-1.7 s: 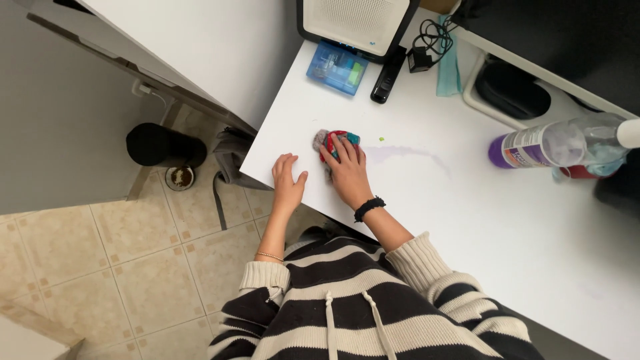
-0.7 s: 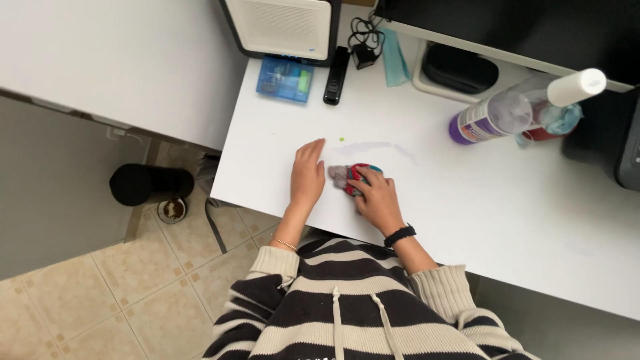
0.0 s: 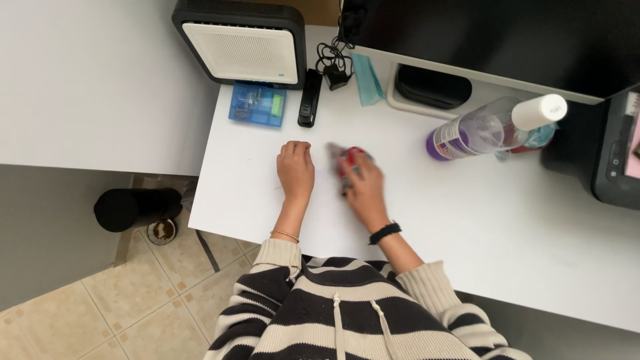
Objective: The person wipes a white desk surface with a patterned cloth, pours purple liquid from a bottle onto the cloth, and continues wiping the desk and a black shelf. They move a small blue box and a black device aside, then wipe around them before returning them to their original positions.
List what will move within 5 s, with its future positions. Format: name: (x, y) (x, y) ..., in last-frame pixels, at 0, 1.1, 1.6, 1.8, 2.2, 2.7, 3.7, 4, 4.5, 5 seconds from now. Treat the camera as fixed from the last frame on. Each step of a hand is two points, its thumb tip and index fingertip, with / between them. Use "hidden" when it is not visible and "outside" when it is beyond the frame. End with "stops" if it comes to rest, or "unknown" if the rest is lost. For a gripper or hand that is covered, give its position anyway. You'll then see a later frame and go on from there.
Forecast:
red, teal and grey patterned cloth: (350, 165) (385, 132) (361, 171) (361, 170) (364, 170) (362, 175) (366, 178) (374, 186) (386, 192) (381, 187)
left hand: (304, 150)/(309, 148) (283, 157)/(285, 148) (265, 177)/(236, 157) (263, 170)/(261, 154) (268, 167)/(271, 161) (316, 162)/(314, 144) (323, 142)/(324, 139) (364, 132)/(364, 132) (401, 120)/(401, 123) (373, 139)/(372, 138)
right hand: (349, 182)/(340, 158) (376, 151)/(379, 128) (354, 193)/(356, 172) (354, 190)/(357, 169) (355, 187)/(359, 170) (352, 191)/(357, 174) (357, 193)/(362, 180) (365, 199)/(372, 187) (374, 204)/(380, 192) (374, 199)/(379, 189)

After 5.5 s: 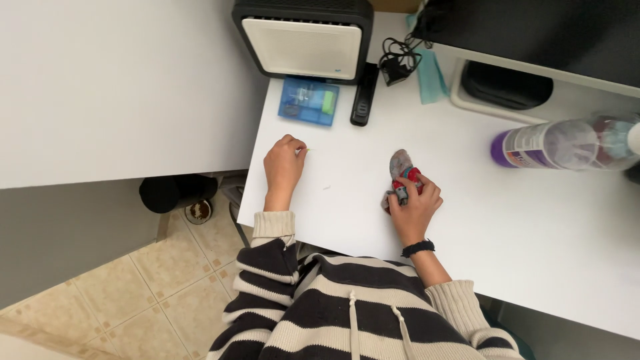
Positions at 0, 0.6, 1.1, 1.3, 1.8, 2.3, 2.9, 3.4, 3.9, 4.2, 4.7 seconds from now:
left hand: (304, 152)/(305, 150) (312, 163)/(312, 158) (301, 149)/(302, 148) (307, 126)/(307, 125) (311, 146)/(311, 142) (311, 168)/(311, 168) (307, 167)/(308, 166) (312, 165)/(314, 163) (301, 182)/(317, 166) (307, 169)/(316, 158) (308, 130)/(309, 130)

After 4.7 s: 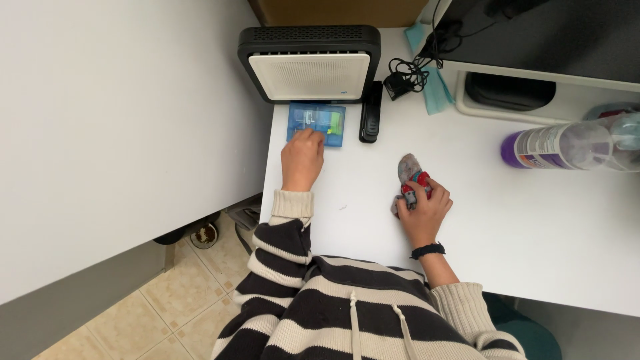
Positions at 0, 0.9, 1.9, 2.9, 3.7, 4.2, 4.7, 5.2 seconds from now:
red, teal and grey patterned cloth: (412, 183) (414, 181) (366, 171) (356, 170) (356, 169) (357, 168) (357, 166) (387, 167)
left hand: (320, 144)/(322, 144) (319, 162)/(320, 165) (332, 184)/(321, 158) (318, 152)/(317, 154) (312, 172)/(301, 160) (300, 153)/(301, 158) (321, 130)/(326, 122) (342, 204)/(342, 198)
right hand: (406, 198)/(409, 185) (409, 196)/(412, 186) (364, 184)/(362, 173) (354, 183)/(352, 173) (355, 183)/(352, 173) (356, 183)/(353, 173) (356, 181)/(353, 170) (386, 185)/(384, 170)

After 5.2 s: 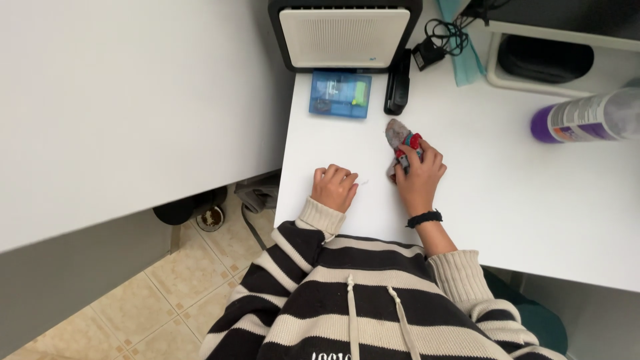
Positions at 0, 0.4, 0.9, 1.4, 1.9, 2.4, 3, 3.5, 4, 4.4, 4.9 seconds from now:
red, teal and grey patterned cloth: (404, 147) (405, 152) (382, 149) (381, 147) (439, 146) (348, 167) (412, 149) (314, 186) (413, 201) (525, 223) (458, 214)
left hand: (355, 184)/(356, 177) (359, 173)/(357, 180) (336, 122)/(337, 123) (339, 110)/(338, 107) (338, 110)/(341, 102) (326, 112)/(339, 105) (299, 168)/(304, 165) (297, 179)/(294, 169) (330, 194)/(323, 177) (329, 207)/(307, 188) (404, 201)/(404, 182)
right hand: (402, 166)/(401, 149) (401, 171)/(401, 154) (378, 167)/(377, 154) (378, 165)/(377, 152) (431, 159)/(437, 148) (328, 186)/(325, 173) (395, 155)/(409, 135) (294, 197)/(289, 192) (399, 204)/(397, 199) (511, 226)/(525, 214) (411, 220)/(429, 190)

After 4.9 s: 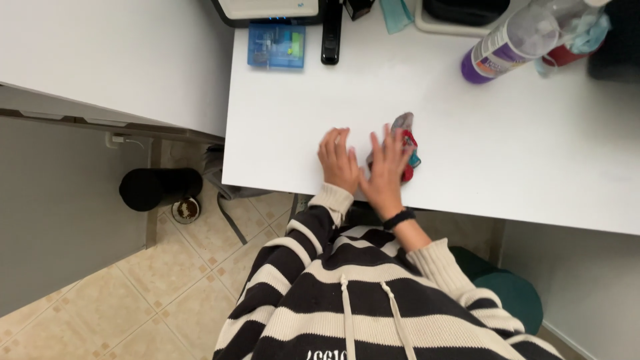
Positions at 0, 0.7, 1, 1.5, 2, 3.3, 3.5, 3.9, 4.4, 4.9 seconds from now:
red, teal and grey patterned cloth: (399, 151) (406, 158) (400, 152) (392, 141) (400, 126) (348, 155) (404, 162) (511, 199) (520, 183) (407, 116)
left hand: (350, 149)/(348, 130) (371, 95)/(381, 87) (346, 135)/(359, 122) (449, 268)/(480, 264) (376, 199)/(379, 179) (317, 145)/(322, 133) (344, 150)/(350, 141) (388, 155)/(400, 142) (345, 160)/(340, 131) (304, 153)/(298, 127)
right hand: (361, 169)/(371, 133) (287, 296)/(232, 278) (392, 149)/(401, 128) (380, 122)/(382, 107) (375, 138)/(378, 108) (334, 155)/(329, 142) (394, 159)/(389, 147) (503, 203)/(507, 188) (498, 177)/(522, 162) (380, 122)/(390, 94)

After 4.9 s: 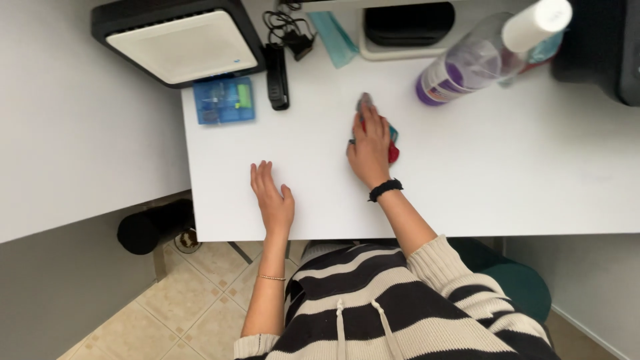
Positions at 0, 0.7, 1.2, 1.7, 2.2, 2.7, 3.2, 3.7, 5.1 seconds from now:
red, teal and grey patterned cloth: (376, 135) (364, 181) (563, 194) outside (550, 175) outside (598, 204) outside (531, 152)
left hand: (282, 188)/(270, 164) (325, 160)/(320, 148) (473, 164)/(481, 144) (511, 160)/(505, 133) (513, 156)/(510, 125) (544, 163)/(508, 129) (540, 162)/(507, 130) (548, 164)/(510, 134) (505, 143)/(484, 124)
right hand: (352, 144)/(356, 116) (344, 189)/(336, 182) (542, 195)/(559, 176) (637, 179)/outside (544, 184)/(543, 161) (629, 214)/outside (585, 209)/(596, 193) outside (508, 160)/(499, 156)

